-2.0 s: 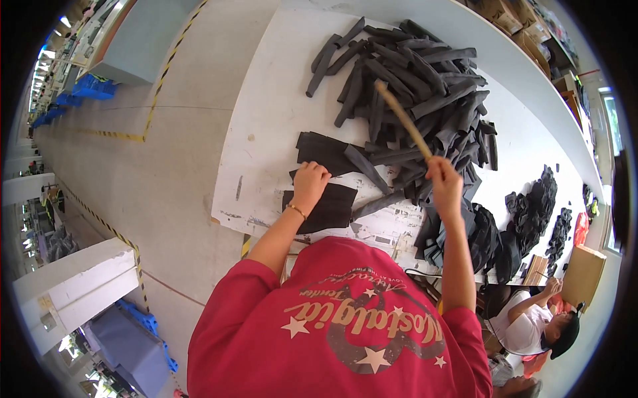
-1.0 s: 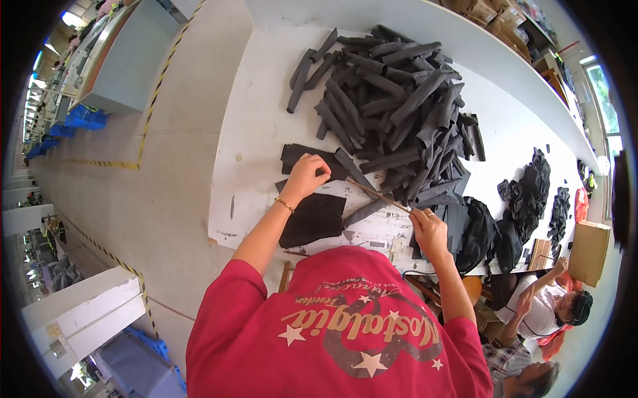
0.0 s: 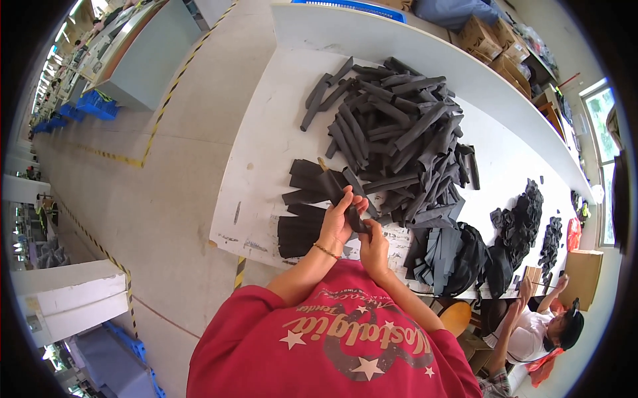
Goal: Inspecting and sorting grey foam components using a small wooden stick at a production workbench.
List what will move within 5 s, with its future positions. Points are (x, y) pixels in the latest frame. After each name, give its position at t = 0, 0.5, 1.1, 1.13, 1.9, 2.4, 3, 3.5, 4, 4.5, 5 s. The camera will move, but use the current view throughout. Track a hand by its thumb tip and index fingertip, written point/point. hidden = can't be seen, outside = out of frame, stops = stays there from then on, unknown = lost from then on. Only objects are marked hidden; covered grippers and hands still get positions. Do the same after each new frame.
wooden stick: (342, 194) (345, 219) (352, 229) (352, 233) (372, 156) (483, 110) (398, 117) (452, 103) (387, 175) (379, 201) (337, 200)
dark grey fabric sleeve: (342, 197) (336, 206) (332, 196) (326, 195) (362, 204) (416, 184) (385, 187) (403, 183) (426, 158) (447, 134) hidden
dark grey fabric sleeve: hidden hidden hidden hidden hidden hidden hidden hidden (321, 177) (324, 178) (336, 200)
left hand: (349, 194)/(350, 189) (331, 175)/(335, 181) (332, 175)/(339, 187) (325, 173)/(332, 184) (359, 179)/(361, 166) (382, 244)/(379, 257) (382, 163)/(384, 165) (395, 221)/(395, 231) (338, 185)/(338, 183) (335, 184)/(335, 182) (330, 182)/(337, 179)
right hand: (363, 233)/(367, 221) (364, 251)/(365, 253) (373, 264)/(375, 268) (373, 268)/(376, 272) (377, 204)/(376, 206) (452, 136)/(461, 131) (390, 172)/(401, 162) (428, 139)/(431, 150) (415, 203)/(416, 197) (406, 217)/(406, 211) (355, 223)/(353, 217)

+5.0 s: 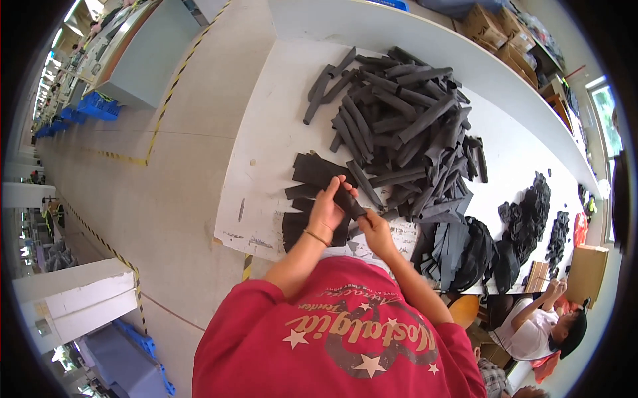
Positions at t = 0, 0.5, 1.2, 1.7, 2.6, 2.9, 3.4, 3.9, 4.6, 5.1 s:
wooden stick: (342, 196) (351, 183) (355, 241) (368, 152) (425, 123) (468, 98) (461, 102) (426, 152) (385, 202) (348, 190)
dark grey fabric sleeve: (341, 196) (350, 186) (319, 189) (352, 185) (387, 199) (412, 165) (411, 183) hidden hidden hidden
dark grey fabric sleeve: hidden hidden hidden hidden hidden hidden hidden (327, 174) (329, 172) (344, 187)
left hand: (335, 178)/(342, 175) (346, 175)/(353, 175) (298, 152)/(306, 160) (327, 155)/(334, 161) (391, 200)/(386, 216) (378, 229)/(370, 244) (391, 216)/(391, 229) (341, 191)/(341, 185) (339, 185)/(337, 180) (329, 173)/(317, 159)
right hand: (361, 219)/(359, 213) (368, 220)/(369, 217) (381, 270)/(381, 271) (368, 198)/(373, 194) (408, 172)/(406, 179) (445, 138)/(440, 150) (440, 145)/(435, 153) (464, 141)/(460, 139) (413, 218)/(414, 212) (369, 216)/(370, 223)

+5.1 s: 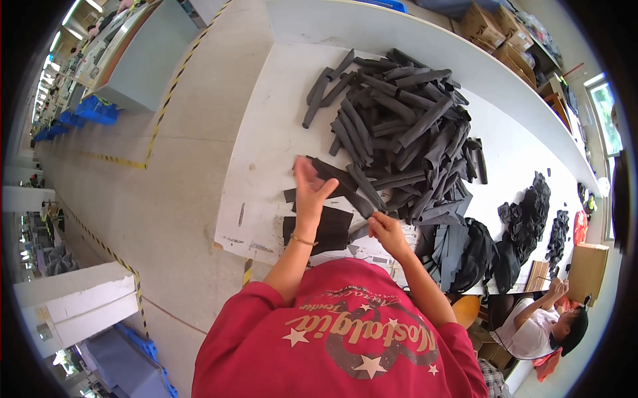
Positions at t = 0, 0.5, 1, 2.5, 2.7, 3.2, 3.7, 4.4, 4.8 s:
wooden stick: (349, 194) (349, 196) (363, 224) (391, 223) (385, 200) (367, 155) (422, 101) (426, 134) (421, 127)
dark grey fabric sleeve: (345, 191) (349, 197) (346, 196) (296, 175) (312, 175) (364, 214) (398, 190) (368, 191) (372, 186)
left hand: (330, 177)/(319, 163) (342, 180)/(346, 178) (344, 172)/(348, 177) (296, 178)/(290, 168) (317, 179)/(310, 171) (376, 202)/(375, 211) (377, 174)/(378, 167) (368, 168)/(374, 172) (375, 175)/(374, 183)
right hand: (371, 219)/(371, 227) (366, 230)/(365, 234) (380, 259)/(378, 263) (408, 260)/(406, 264) (389, 240)/(393, 240) (381, 196)/(381, 198) (427, 161)/(428, 167) (399, 190)/(401, 188) (398, 180)/(398, 181)

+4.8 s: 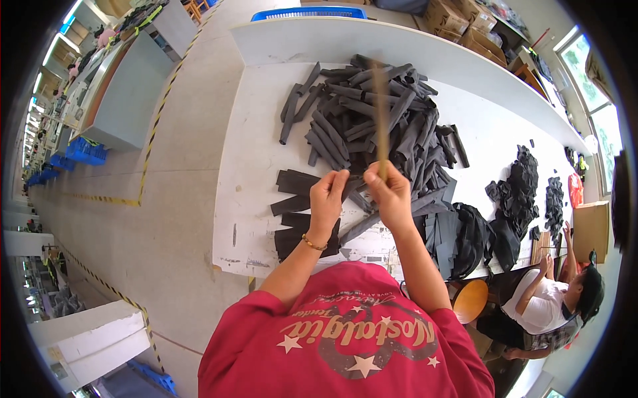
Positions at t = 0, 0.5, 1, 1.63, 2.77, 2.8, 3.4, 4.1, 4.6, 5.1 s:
wooden stick: (381, 121) (375, 132) (452, 82) (373, 205) (326, 189) (326, 188) (328, 184) (332, 219) (366, 246) (339, 154)
dark grey fabric sleeve: (349, 187) (328, 190) (394, 124) (416, 76) stops
dark grey fabric sleeve: hidden hidden hidden (310, 187) (330, 195) (329, 194) (331, 189) (320, 201) (325, 208) (355, 198)
left hand: (347, 175)/(348, 183) (315, 169)/(330, 178) (361, 221)/(361, 231) (320, 195)/(319, 190) (325, 191)/(332, 188) (326, 191)/(334, 188) (326, 184)/(335, 182) (305, 173)/(314, 177) (287, 171)/(299, 171) (340, 181)/(347, 183)
right hand: (368, 175)/(368, 177) (370, 180)/(370, 174) (432, 105)/(427, 111) (404, 221)/(403, 214) (349, 225)/(349, 216) (349, 224)/(349, 214) (348, 223)/(348, 227) (356, 251)/(356, 254) (401, 280)/(408, 281) (356, 192)/(358, 192)

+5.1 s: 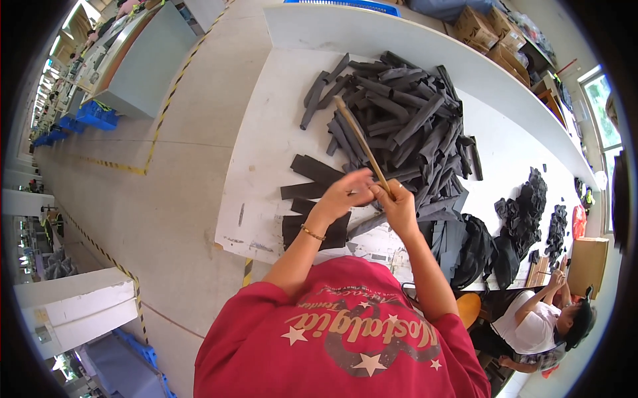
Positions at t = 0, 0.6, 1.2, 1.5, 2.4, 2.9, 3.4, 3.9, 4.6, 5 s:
wooden stick: (364, 146) (444, 69) (392, 129) (358, 138) (387, 205) (355, 189) (335, 187) (351, 226) (386, 193) (326, 236)
dark grey fabric sleeve: (371, 193) (410, 162) (374, 207) (364, 205) (372, 56) stops
dark grey fabric sleeve: hidden hidden hidden hidden (329, 176) (352, 187) (337, 191) (320, 186) (333, 182) (333, 246)
left hand: (361, 174)/(367, 177) (362, 211)/(369, 222) (356, 168)/(363, 168) (325, 154)/(335, 161) (334, 186)/(334, 182) (365, 201)/(368, 194) (332, 177)/(340, 176) (296, 151)/(307, 153) (315, 153)/(323, 157) (289, 161)/(300, 163)
right hand: (376, 187)/(377, 187) (432, 117)/(427, 130) (385, 180)/(385, 184) (371, 184)/(376, 189) (414, 226)/(414, 220) (378, 209)/(376, 200) (357, 219)/(357, 211) (380, 262)/(376, 262) (395, 246)/(402, 236) (350, 266)/(350, 266)

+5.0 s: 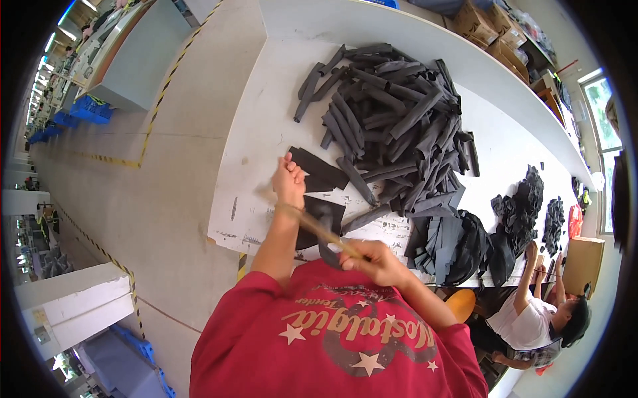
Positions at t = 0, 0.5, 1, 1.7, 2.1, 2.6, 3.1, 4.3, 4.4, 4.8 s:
wooden stick: (321, 232) (392, 149) (406, 133) (387, 181) (373, 201) (334, 201) (339, 203) (378, 175) (351, 161) (374, 138)
dark grey fabric sleeve: (328, 242) (364, 206) (371, 199) hidden hidden hidden hidden hidden hidden hidden
dark grey fabric sleeve: hidden hidden hidden (319, 166) (321, 168) (333, 201) (338, 201) (342, 184) (357, 196) (373, 206)
left hand: (285, 154)/(296, 156) (364, 187)/(366, 197) (378, 201)/(375, 214) (338, 183)/(339, 179) (341, 181)/(341, 177) (318, 177)/(326, 172) (329, 173)/(336, 173) (326, 153)/(334, 165) (348, 164)/(351, 176) (380, 200)/(380, 213)
right hand: (345, 263)/(345, 262) (374, 197)/(378, 199) (390, 185)/(391, 191) (413, 215)/(414, 208) (401, 223)/(403, 218) (356, 223)/(353, 219) (355, 234)/(355, 232) (374, 236)/(384, 221) (363, 209)/(368, 199) (385, 187)/(385, 191)

